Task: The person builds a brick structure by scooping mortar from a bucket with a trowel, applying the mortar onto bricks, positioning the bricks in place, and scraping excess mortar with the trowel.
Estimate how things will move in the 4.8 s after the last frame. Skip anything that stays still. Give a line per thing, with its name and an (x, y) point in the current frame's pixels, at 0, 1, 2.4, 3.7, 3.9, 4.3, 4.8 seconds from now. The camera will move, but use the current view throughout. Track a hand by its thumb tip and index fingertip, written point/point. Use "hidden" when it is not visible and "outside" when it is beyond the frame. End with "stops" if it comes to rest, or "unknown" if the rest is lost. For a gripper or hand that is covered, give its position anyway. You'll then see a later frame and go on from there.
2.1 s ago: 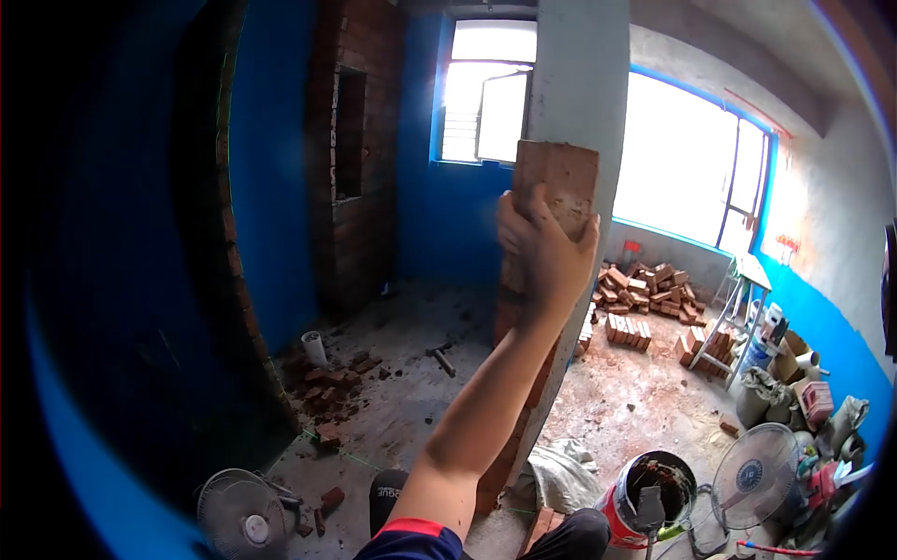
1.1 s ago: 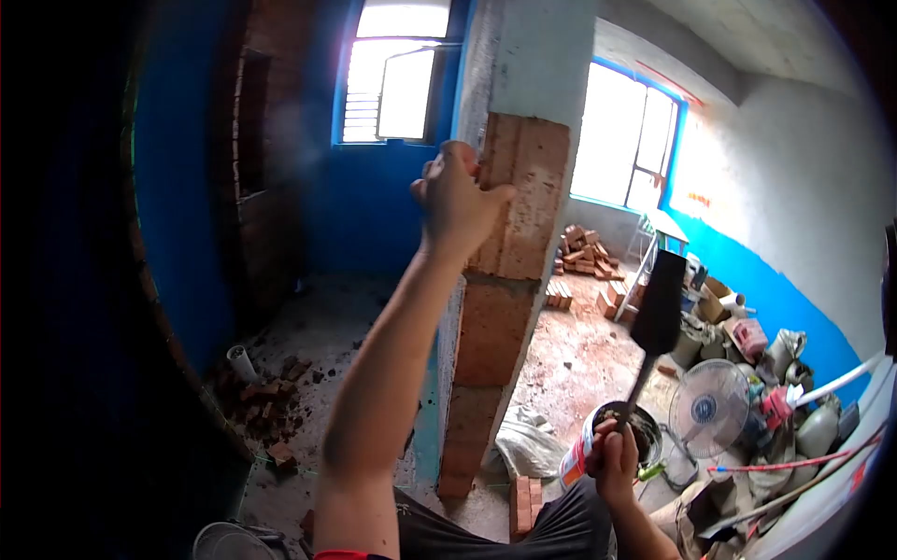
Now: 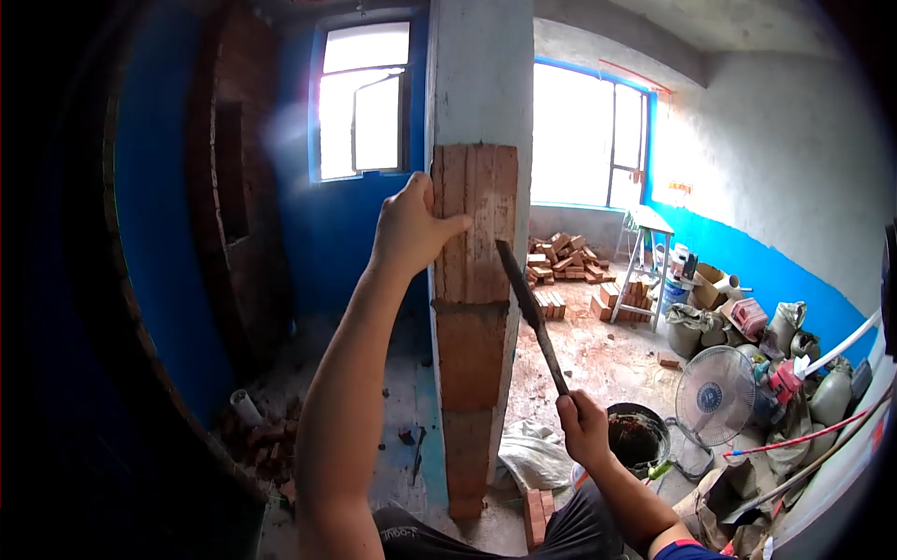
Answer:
red clay brick: (474, 224) (464, 226) (464, 226) (464, 226) (464, 226) (470, 243) (478, 180)
all-metal brick trowel: (531, 311) (484, 375) (639, 433) (637, 282) (638, 255) (625, 289) (634, 377)
left hand: (466, 222)/(434, 207) (422, 251)/(392, 265) (339, 503)/(332, 511) (464, 310)/(462, 321) (470, 276)/(476, 290) (472, 286)/(481, 303) (519, 212)/(517, 226)
right hand: (561, 400)/(564, 411) (552, 422)/(557, 417) (644, 459)/(640, 476) (710, 300)/(723, 322) (725, 270)/(727, 280) (710, 275)/(718, 276) (724, 324)/(730, 313)

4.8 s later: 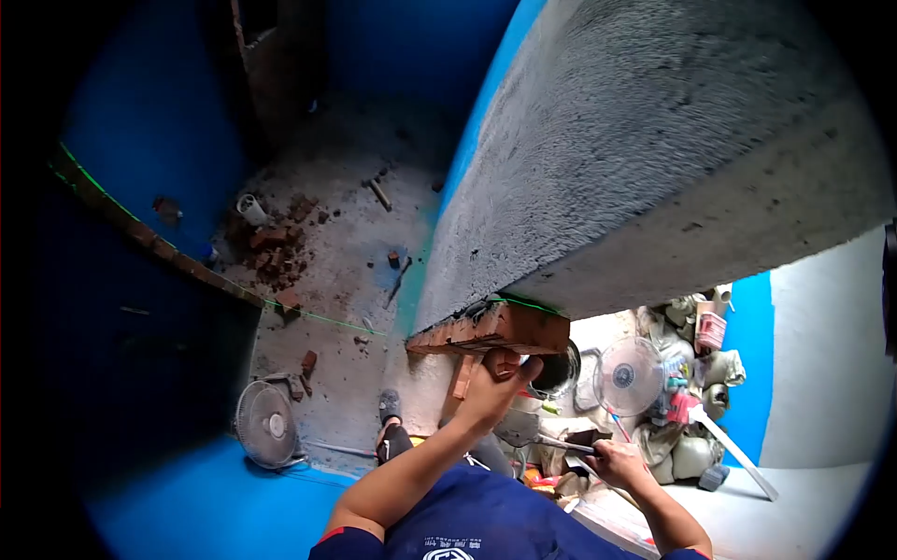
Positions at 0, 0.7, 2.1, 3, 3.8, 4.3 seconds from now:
all-metal brick trowel: (533, 434) (555, 422) (563, 434) (568, 420) (578, 401) (502, 412)
left hand: (531, 365)/(529, 355) (538, 366)/(512, 353) (494, 358)/(490, 345) (495, 357)/(487, 342) (493, 357)/(488, 349) (483, 355)/(468, 346)
right hand: (586, 461)/(599, 456) (576, 442)/(588, 436) (645, 464)/(660, 456) (656, 446)/(671, 439) (652, 436)/(669, 432) (559, 443)/(571, 440)

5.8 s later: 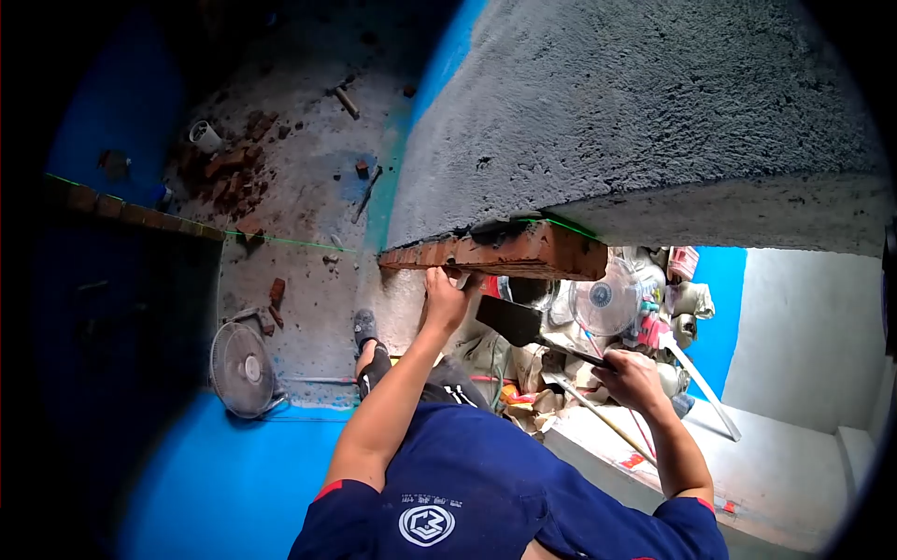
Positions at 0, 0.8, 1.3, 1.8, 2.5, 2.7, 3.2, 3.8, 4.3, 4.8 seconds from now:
all-metal brick trowel: (528, 330) (549, 337) (393, 321) (397, 271) (425, 290) (422, 290) (435, 269) (463, 271) (456, 248) (407, 265)
left hand: (476, 271)/(457, 268) (477, 274)/(463, 265) (416, 340)/(411, 336) (395, 313)/(394, 317) (414, 350)/(409, 346) (408, 351)/(406, 349) (417, 329)/(417, 332) (433, 350)/(433, 352) (402, 345)/(408, 336) (385, 327)/(381, 315)
right hand: (597, 372)/(609, 370) (624, 390)/(630, 384) (465, 392)/(466, 390) (432, 361)/(424, 378) (505, 371)/(503, 378) (507, 364)/(505, 371) (506, 367)/(505, 373) (503, 364)/(502, 370) (504, 363)/(502, 371) (505, 369)/(506, 377)

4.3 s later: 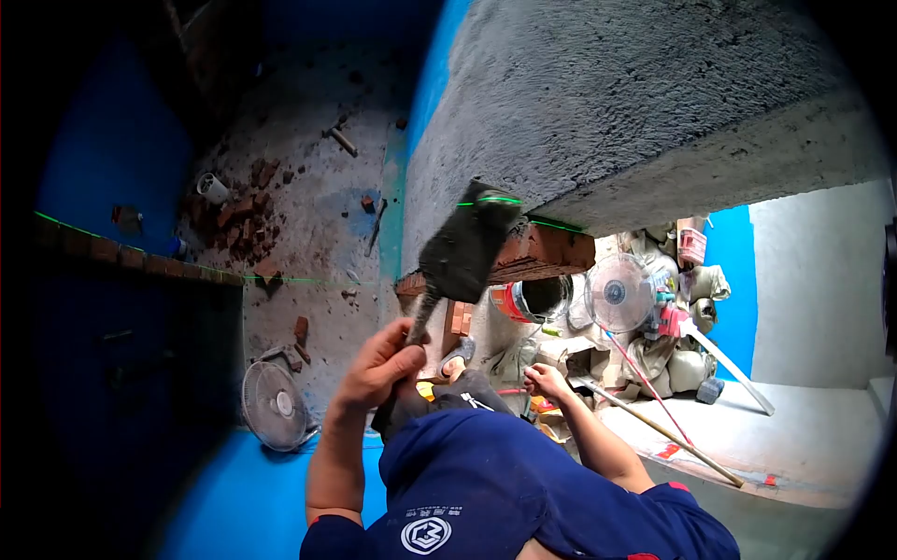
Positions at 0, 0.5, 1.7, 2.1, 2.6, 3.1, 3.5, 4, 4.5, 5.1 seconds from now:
all-metal brick trowel: (455, 259) (419, 284) (459, 301) (423, 297) (458, 297) (439, 283) (454, 287) (423, 291) (406, 299) (431, 293)
left hand: (419, 349)/(424, 341) (406, 342)/(401, 332) (452, 395)/(441, 361) (427, 348)/(422, 333) (454, 382)/(445, 353) (434, 349)/(431, 332) (447, 365)/(440, 339) (408, 369)/(411, 343) (399, 335)/(414, 337) (418, 333)/(435, 342)

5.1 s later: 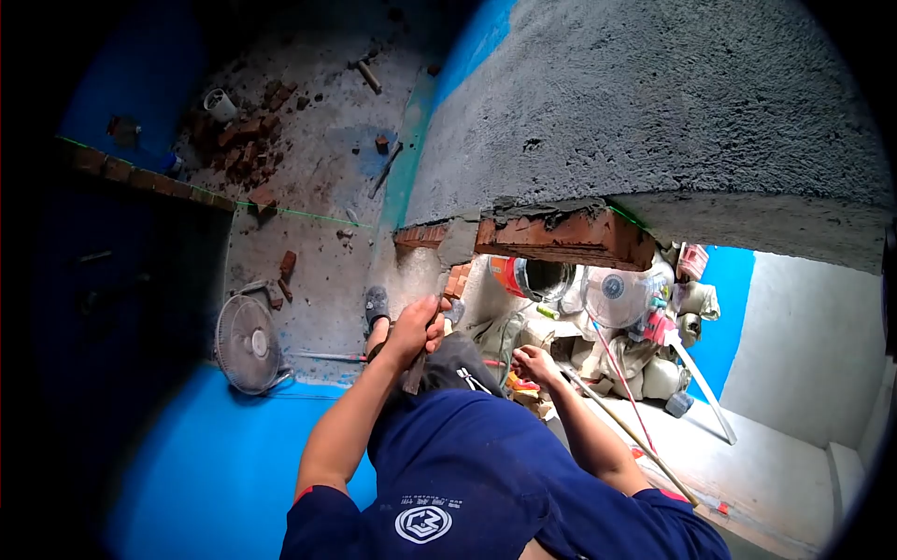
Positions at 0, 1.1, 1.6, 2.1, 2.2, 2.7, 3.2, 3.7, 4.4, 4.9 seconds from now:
all-metal brick trowel: (454, 253) (497, 262) (524, 258) (548, 280) (588, 292) (598, 327) (577, 303) (549, 331) (539, 309) (533, 290)
left hand: (431, 295)/(447, 308) (467, 323)/(480, 336) (481, 335)/(497, 347) (530, 397)/(540, 369) (575, 404)/(575, 375) (586, 371)/(591, 367) (577, 342)/(579, 337) (485, 337)/(481, 329) (334, 316)/(326, 313) (326, 309)/(319, 309)
right hand: (513, 350)/(512, 357) (510, 347)/(509, 352) (508, 340)/(506, 350) (523, 365)/(511, 349) (545, 406)/(531, 369) (561, 370)/(577, 343) (570, 343)/(572, 327) (566, 369)/(563, 369) (526, 345)/(529, 378) (521, 333)/(526, 369)

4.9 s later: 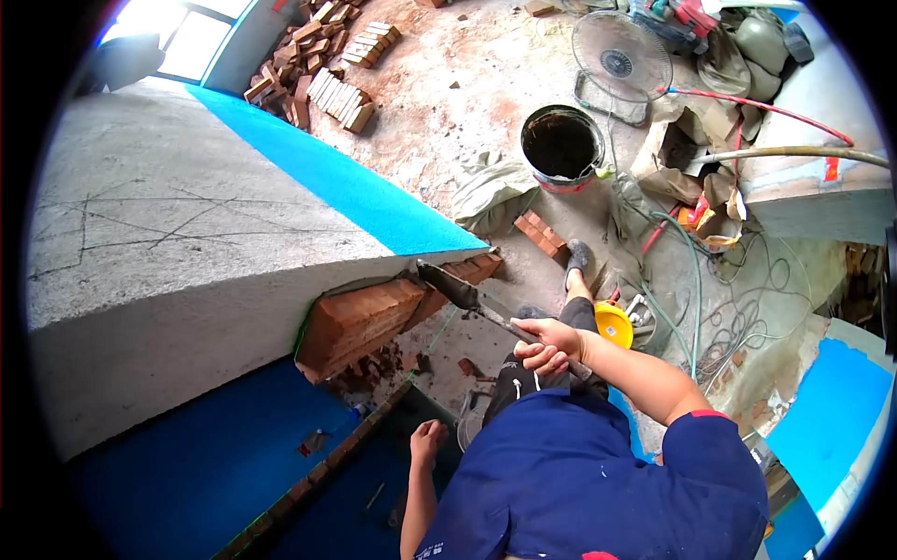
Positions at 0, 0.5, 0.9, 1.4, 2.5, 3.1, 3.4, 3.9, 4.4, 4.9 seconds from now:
all-metal brick trowel: (465, 297) (458, 298) (442, 301) (395, 331) (509, 286) (530, 282) (540, 302) (506, 372) (448, 398) (419, 397)
green-handled trowel: (603, 172) (603, 172) (603, 172) (603, 172) (594, 163) (556, 154) (553, 152) (558, 130) (552, 227) (403, 417)
left hand: (437, 422)/(439, 422) (444, 418)/(447, 418) (424, 400)/(428, 399) (357, 361)/(345, 360) (526, 313)/(531, 322) (553, 295)/(560, 302) (553, 309)/(555, 318) (517, 400)/(512, 412) (448, 428)/(445, 435) (428, 424)/(429, 428)
right hand: (514, 318)/(543, 345) (509, 327)/(546, 351) (522, 333)/(561, 386) (462, 367)/(485, 367) (602, 177)/(607, 168) (566, 162)/(568, 159) (569, 156)/(567, 157) (600, 140)/(598, 140) (621, 326)/(590, 309) (427, 496)/(422, 473)

